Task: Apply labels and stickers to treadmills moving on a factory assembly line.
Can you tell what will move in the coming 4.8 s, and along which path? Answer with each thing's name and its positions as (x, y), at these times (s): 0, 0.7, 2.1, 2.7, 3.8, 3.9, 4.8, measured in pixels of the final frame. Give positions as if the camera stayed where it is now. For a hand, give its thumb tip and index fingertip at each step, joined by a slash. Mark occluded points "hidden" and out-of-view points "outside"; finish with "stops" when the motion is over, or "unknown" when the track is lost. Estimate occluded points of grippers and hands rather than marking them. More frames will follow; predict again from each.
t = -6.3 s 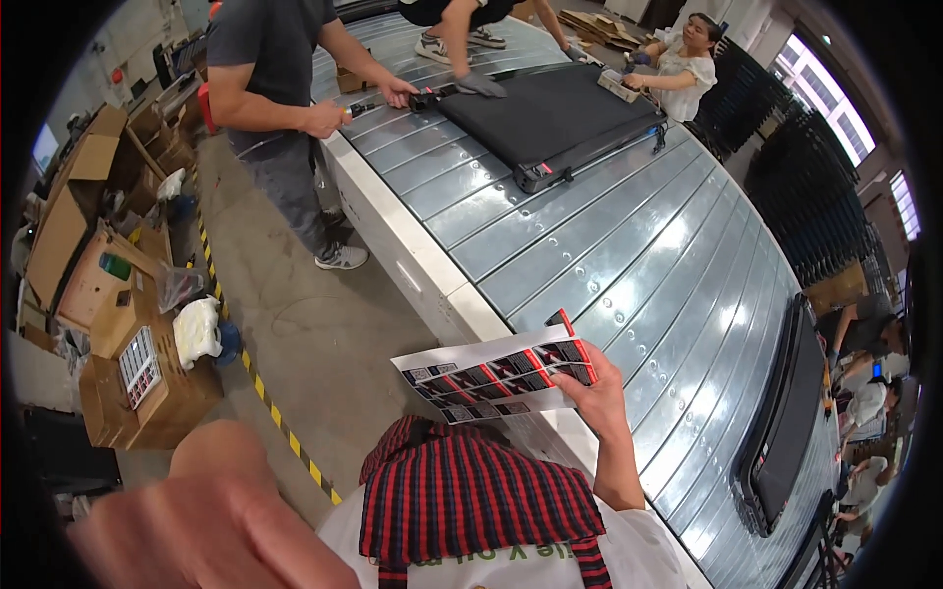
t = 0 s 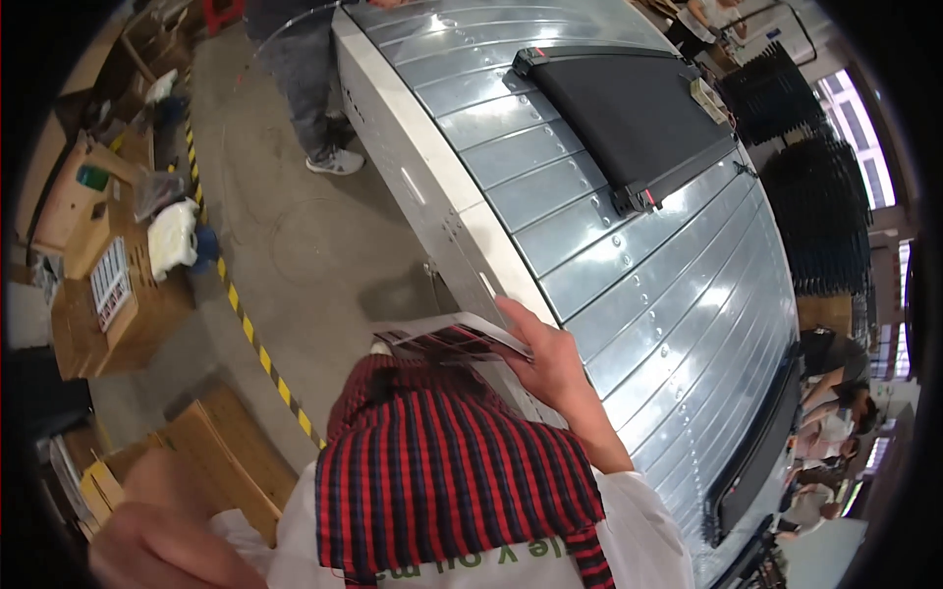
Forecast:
sticker sheets with warning and QR labels: (454, 340) (459, 303) (542, 218) (581, 191) (589, 186) stops
red and black warning sticker: hidden hidden (657, 245) (653, 226) (644, 204) (644, 204) (633, 211)
right hand: (504, 354)/(503, 299) (491, 322)/(508, 268) (642, 267)/(652, 268) (655, 235)/(651, 238) (642, 211)/(641, 216) (642, 211)/(641, 216) (636, 200)/(644, 221)

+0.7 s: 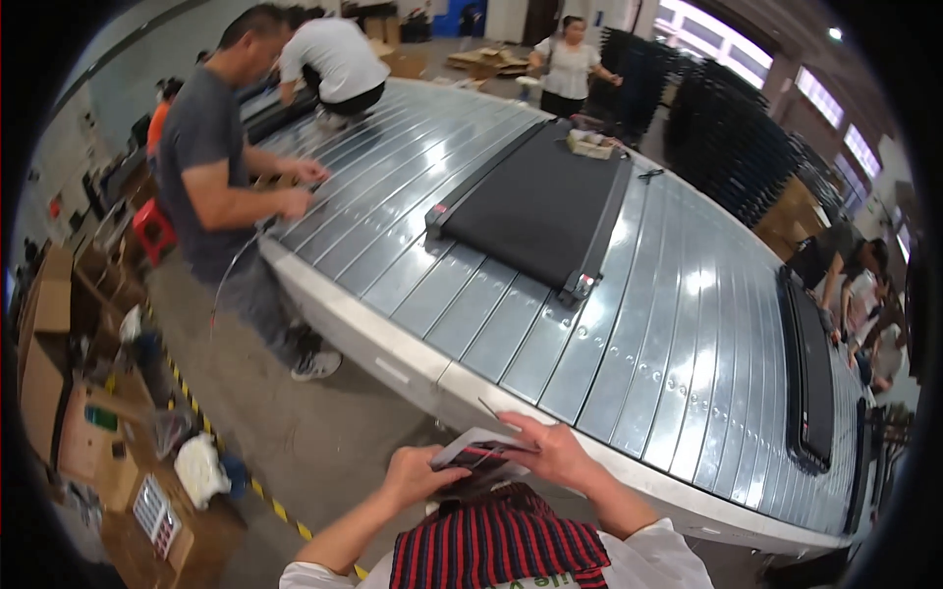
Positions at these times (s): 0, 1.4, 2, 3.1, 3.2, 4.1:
sticker sheets with warning and QR labels: (480, 454) (513, 349) (533, 306) (538, 294) stops
red and black warning sticker: hidden (609, 319) (604, 292) (589, 277) (589, 277) (584, 288)
left hand: (463, 472)/(452, 464) (503, 338)/(511, 339) (528, 302)/(531, 302) (550, 289)/(557, 291) (553, 290)/(559, 290) (558, 291)/(561, 290)
right hand: (510, 457)/(502, 414) (607, 343)/(615, 338) (611, 298)/(609, 302) (592, 282)/(593, 287) (591, 283)/(593, 287) (582, 275)/(599, 287)

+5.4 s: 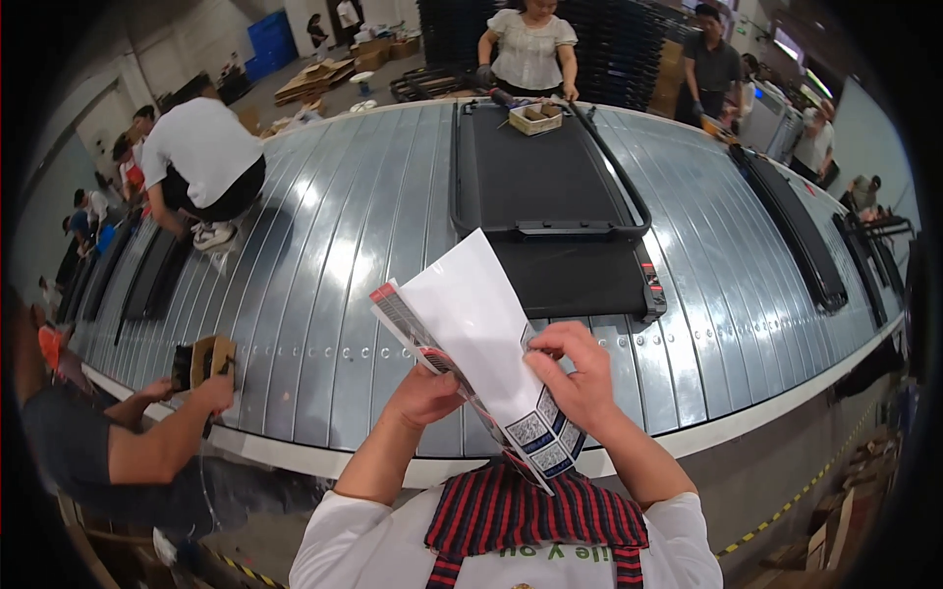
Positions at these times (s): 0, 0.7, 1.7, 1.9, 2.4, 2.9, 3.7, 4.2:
sticker sheets with warning and QR labels: (480, 353) (455, 333) (447, 343) (474, 354) (457, 341) (394, 336) (367, 346) (369, 348)
blue and white QR code sticker: (530, 342) (525, 336) hidden hidden (521, 341) (447, 331) hidden hidden
left hand: (452, 380)/(475, 340) (412, 376)/(432, 332) (430, 388)/(451, 345) (446, 376)/(465, 337) (425, 366)/(427, 320) (366, 411)/(395, 341) (371, 413)/(383, 345) (370, 412)/(391, 349)
right hand: (531, 364)/(539, 341) (538, 344)/(534, 330) (500, 368)/(504, 329) (524, 374)/(522, 329) (522, 358)/(512, 346) (465, 358)/(474, 326) (416, 379)/(416, 343) (406, 369)/(406, 348)

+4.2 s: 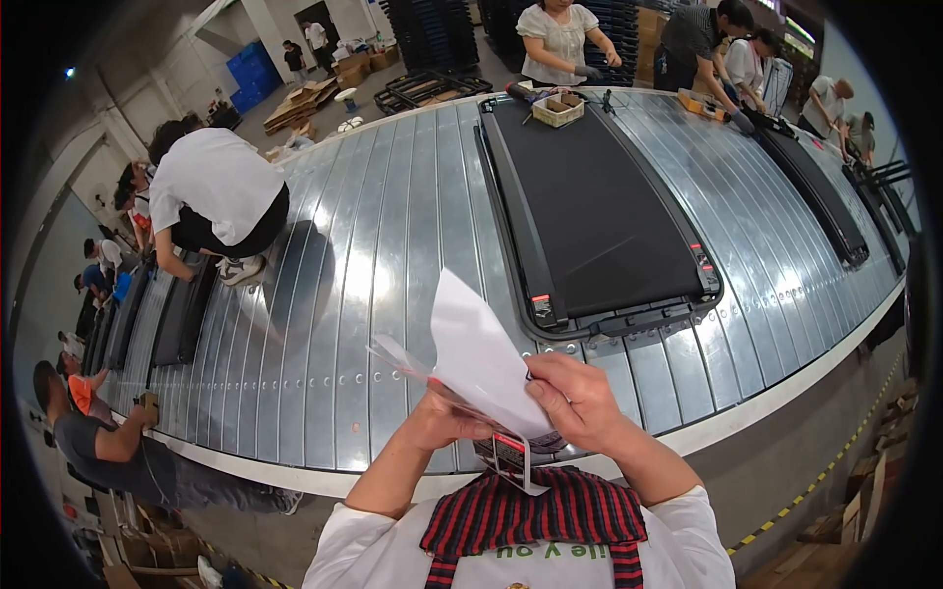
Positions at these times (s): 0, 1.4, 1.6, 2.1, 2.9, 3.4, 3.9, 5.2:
sticker sheets with warning and QR labels: (479, 375) (426, 337) (451, 345) (456, 361) (512, 379) (486, 404) (507, 365) (515, 353)
blue and white QR code sticker: hidden (519, 329) (488, 350) (413, 399) (580, 335) (537, 285) stops
left hand: (486, 440)/(497, 372) (426, 353)/(427, 342) (469, 359)/(475, 353) (464, 386)/(465, 368) (481, 393)/(487, 385) (484, 389)/(485, 389) (505, 352)/(512, 351) (515, 338)/(520, 339)
right hand: (528, 392)/(526, 371) (550, 326)/(542, 328) (453, 372)/(446, 366) (454, 382)/(453, 374) (594, 340)/(595, 339) (550, 293)/(553, 296) stops

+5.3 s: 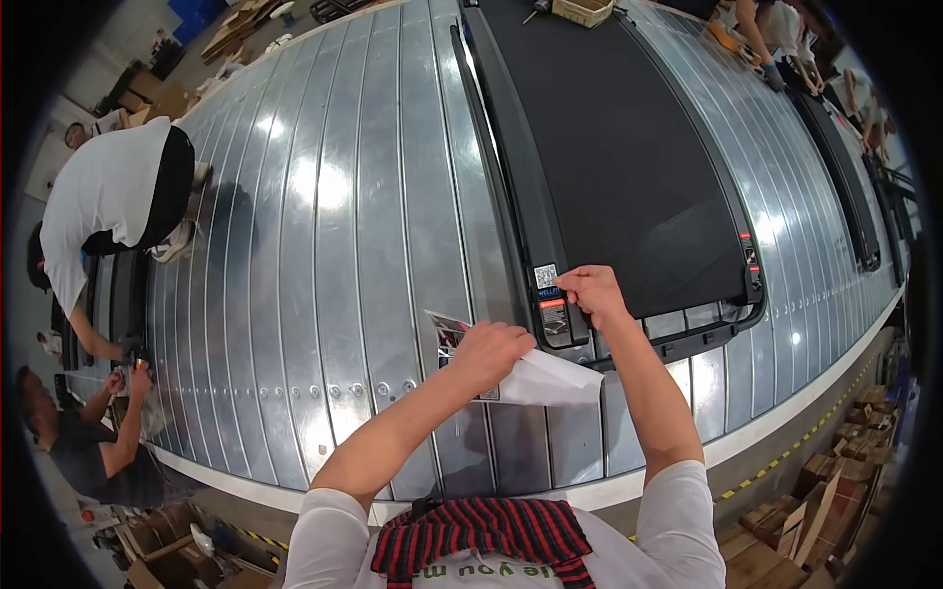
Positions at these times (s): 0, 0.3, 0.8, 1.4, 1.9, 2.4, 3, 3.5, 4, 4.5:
sticker sheets with warning and QR labels: (516, 371) (518, 366) (525, 363) (518, 366) (518, 363) (514, 362) (471, 395) (334, 401) (288, 438) (273, 433)
blue and white QR code sticker: (547, 281) (548, 281) (546, 282) (545, 282) (545, 282) (546, 282) (557, 286) (568, 291) stops
left hand: (513, 350)/(521, 349) (515, 342)/(522, 338) (523, 331)/(527, 327) (509, 338)/(517, 332) (513, 334)/(520, 327) (519, 328)/(521, 326) (431, 377)/(439, 369) (307, 421)/(311, 397) (283, 442)/(287, 425) (220, 408)/(232, 397)
right hand: (558, 280)/(560, 284) (559, 281)/(560, 283) (556, 281)/(557, 283) (559, 283)/(559, 286) (558, 283)/(558, 285) (559, 285)/(561, 287) (536, 295)/(543, 275) (411, 385)/(405, 377) (296, 449)/(294, 431) (276, 438)/(277, 424)

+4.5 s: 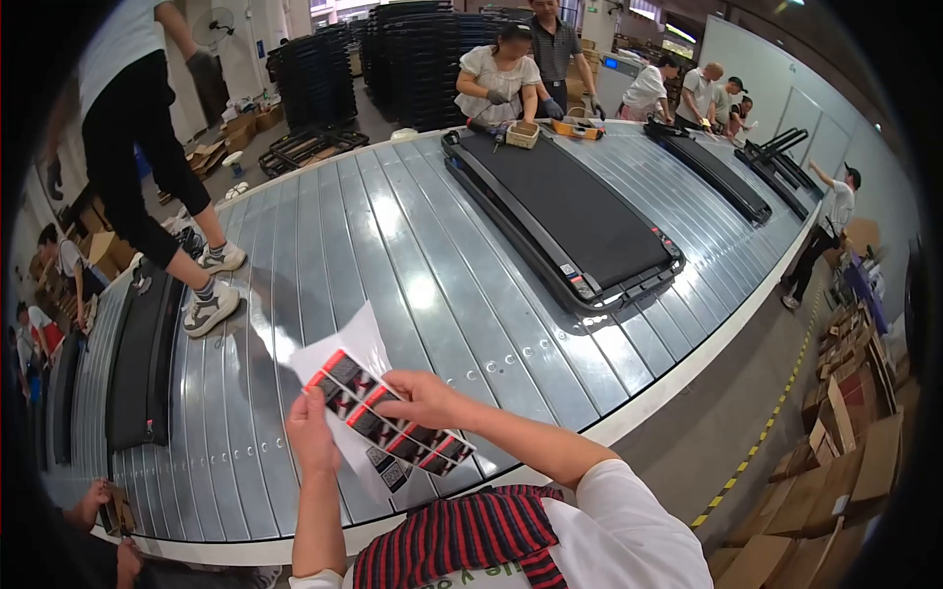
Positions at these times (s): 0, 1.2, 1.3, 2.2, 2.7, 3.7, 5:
sticker sheets with warning and QR labels: (377, 409) (372, 431) (372, 436) (402, 421) (396, 418) (352, 433) (345, 410)
left hand: (315, 390)/(326, 384) (329, 415)/(336, 411) (327, 418)/(334, 414) (367, 413)/(373, 414) (387, 398)/(389, 395) (355, 421)/(360, 414) (322, 395)/(324, 399)
right hand: (383, 409)/(381, 399) (366, 388)/(365, 394) (367, 390)/(366, 395) (409, 380)/(408, 383) (398, 396)/(396, 388) (366, 416)/(359, 410) (362, 379)/(359, 372)

